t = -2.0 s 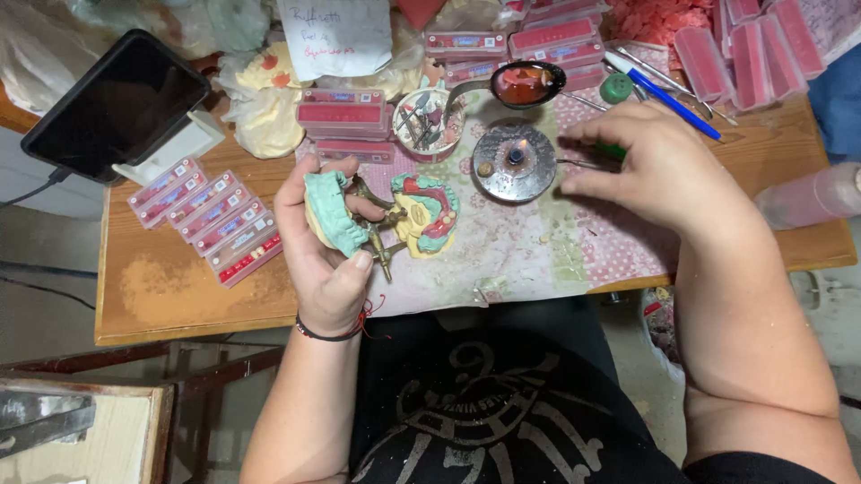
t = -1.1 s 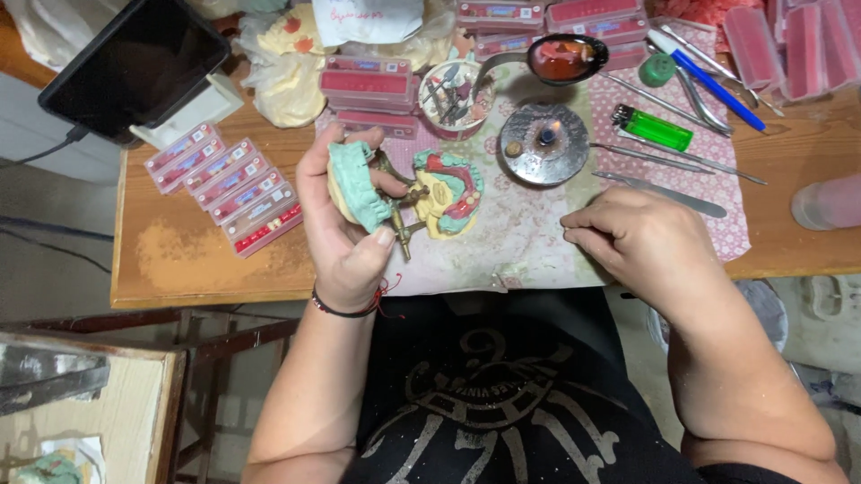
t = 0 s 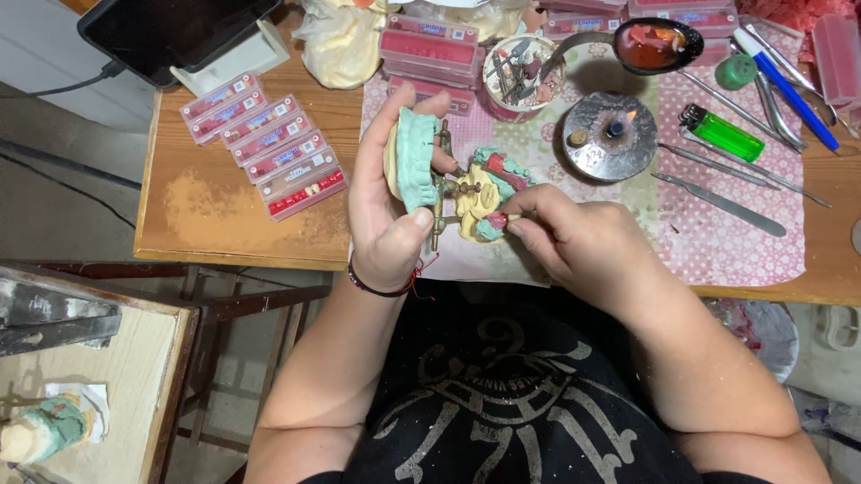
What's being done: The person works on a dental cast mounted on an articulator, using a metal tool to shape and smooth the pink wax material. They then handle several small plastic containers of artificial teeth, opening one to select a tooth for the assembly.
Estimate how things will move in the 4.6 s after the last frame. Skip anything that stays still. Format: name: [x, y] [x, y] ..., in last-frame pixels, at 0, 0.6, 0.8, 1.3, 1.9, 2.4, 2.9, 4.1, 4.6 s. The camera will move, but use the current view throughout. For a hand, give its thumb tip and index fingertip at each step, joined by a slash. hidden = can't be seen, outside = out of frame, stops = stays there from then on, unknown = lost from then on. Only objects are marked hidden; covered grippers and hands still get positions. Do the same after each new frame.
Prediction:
dental cast on brass articulator: [457, 186] [458, 185] [459, 184] [459, 182] [459, 183] [460, 183] [459, 184] [513, 218] [543, 242]
left hand: [426, 210]/[407, 92] [427, 208]/[409, 92] [429, 209]/[410, 91] [431, 208]/[409, 92] [432, 209]/[410, 92] [432, 211]/[410, 93] [431, 212]/[409, 94] [484, 207]/[500, 106] [523, 245]/[566, 173]
right hand: [515, 229]/[511, 212] [509, 229]/[505, 213] [509, 231]/[508, 209] [509, 228]/[508, 212] [509, 229]/[509, 217] [508, 228]/[504, 217] [509, 227]/[505, 216] [509, 305]/[571, 140] [528, 309]/[586, 125]

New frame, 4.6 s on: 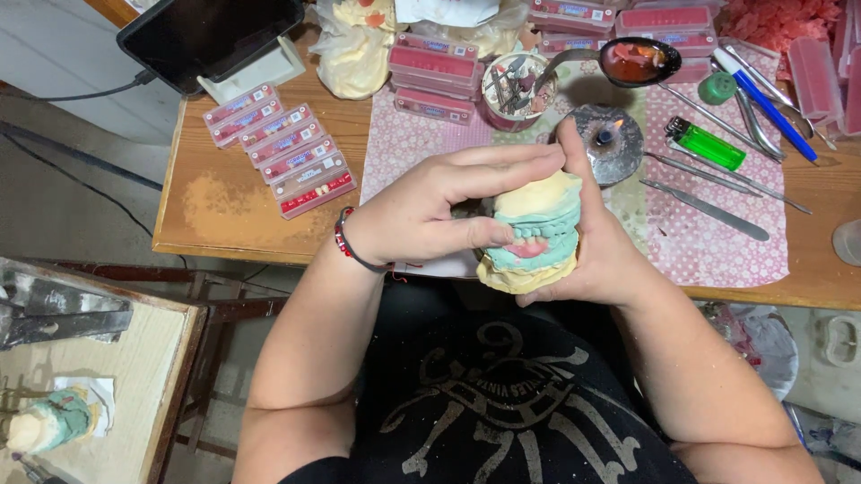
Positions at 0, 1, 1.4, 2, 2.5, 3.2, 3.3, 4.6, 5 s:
dental cast on brass articulator: [533, 231] [536, 226] [530, 222] [506, 194] [471, 171] [465, 160] stops
left hand: [513, 230]/[551, 166] [511, 287]/[563, 161] [502, 278]/[557, 165] [478, 211]/[510, 112] [413, 147]/[423, 81] [491, 231]/[498, 216] stops
right hand: [520, 297]/[572, 128] [520, 291]/[559, 152] [521, 302]/[557, 139] [497, 268]/[540, 143] [491, 248]/[502, 176] stops

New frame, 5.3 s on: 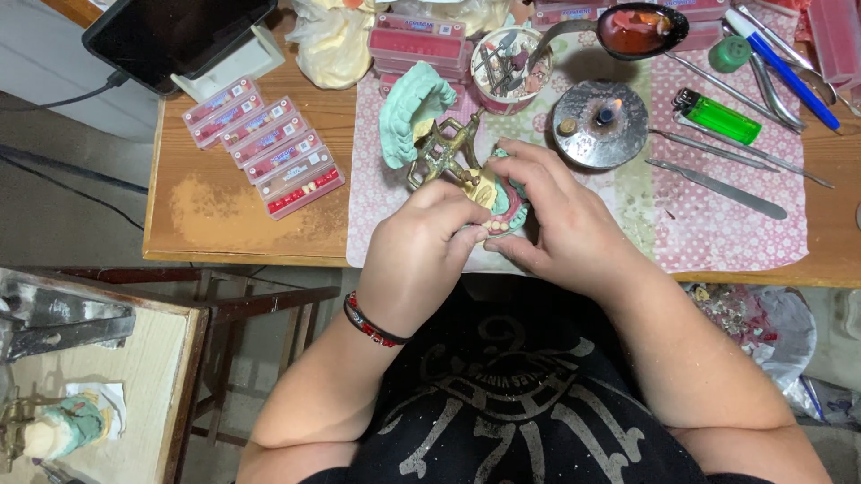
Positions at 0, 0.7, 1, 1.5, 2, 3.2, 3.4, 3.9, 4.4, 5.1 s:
dental cast on brass articulator: [452, 153] [451, 152] [450, 153] [451, 152] [452, 152] [453, 157] [453, 158] [486, 201] [506, 223] [518, 209]
left hand: [484, 227]/[487, 219] [474, 234]/[478, 222] [476, 229]/[476, 225] [494, 235]/[482, 224] [484, 229]/[487, 217] [460, 175]/[361, 65] [439, 132]/[403, 70] [462, 181]/[467, 83] [497, 185]/[501, 152] [494, 283]/[507, 147]
right hand: [486, 242]/[493, 167] [485, 240]/[495, 165] [485, 242]/[495, 166] [488, 238]/[494, 167] [485, 240]/[494, 167] [487, 246]/[503, 144] [488, 248]/[507, 143] [502, 274]/[550, 135] [512, 272]/[538, 152] [516, 258]/[566, 150]

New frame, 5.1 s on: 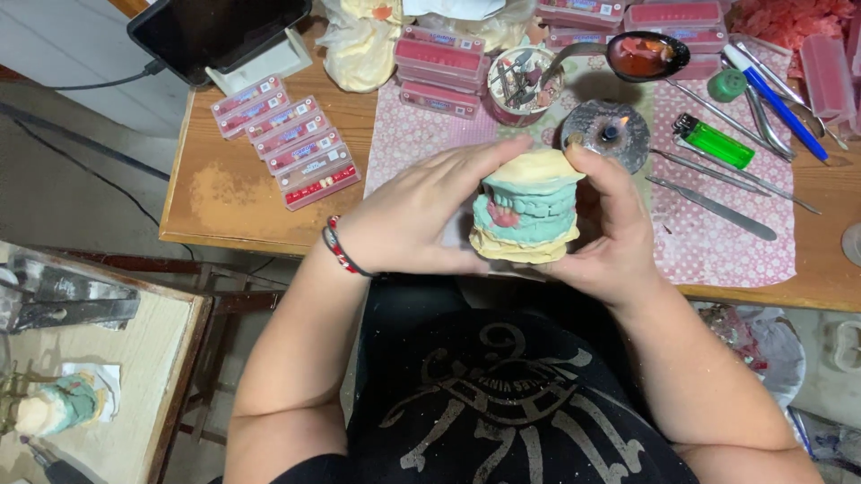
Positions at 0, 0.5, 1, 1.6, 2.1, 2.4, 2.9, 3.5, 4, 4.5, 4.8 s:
dental cast on brass articulator: [527, 206] [534, 188] [436, 166] [539, 190] [534, 179] [531, 177] [527, 175] stops
metal wax spatula: [712, 172] [712, 172] [712, 172] [712, 172] [712, 172] [710, 154] [734, 147] [726, 151] [705, 149] stops
left hand: [501, 274]/[521, 145] [516, 254]/[511, 139] [448, 260]/[378, 139] [532, 265]/[514, 156] [531, 252]/[512, 142] [531, 251]/[510, 143] [527, 238]/[496, 144] [529, 232]/[498, 142] [525, 227]/[494, 140] stops
right hand: [522, 254]/[575, 154] [533, 230]/[594, 117] [410, 292]/[427, 190] [813, 316]/[819, 348] [744, 181]/[739, 169] [739, 195]/[727, 192] [727, 139]/[730, 113] [725, 131]/[700, 132] [722, 136]/[687, 140] stops

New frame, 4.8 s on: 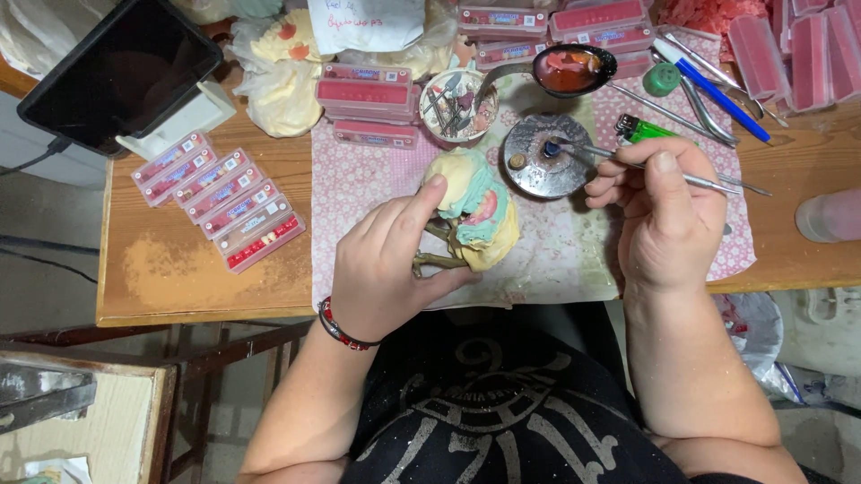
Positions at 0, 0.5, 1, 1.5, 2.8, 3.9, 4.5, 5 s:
metal wax spatula: [646, 167] [646, 168] [646, 169] [646, 170] [630, 228] [576, 262] [579, 262] [654, 165]
right hand: [659, 154]/[629, 155] [657, 157]/[629, 157] [656, 156]/[628, 158] [659, 154]/[630, 157] [639, 207]/[606, 217] [589, 272]/[557, 256] [588, 264]/[558, 253] [709, 161]/[666, 176]

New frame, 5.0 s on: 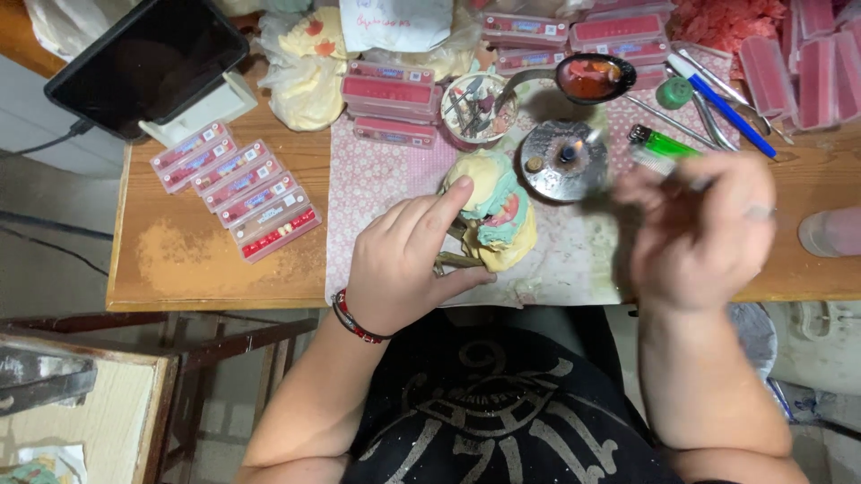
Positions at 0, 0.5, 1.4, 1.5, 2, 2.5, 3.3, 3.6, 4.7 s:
metal wax spatula: [673, 171] [693, 112] [607, 228] [607, 228] [595, 254] [590, 267] [593, 232] [593, 235] [702, 108]
right hand: [726, 169]/[683, 183] [714, 95]/[671, 96] [623, 222]/[600, 222] [625, 223]/[603, 222] [608, 257]/[585, 251] [598, 270]/[572, 269] [615, 220]/[588, 222] [612, 226]/[585, 226] [730, 87]/[684, 88]

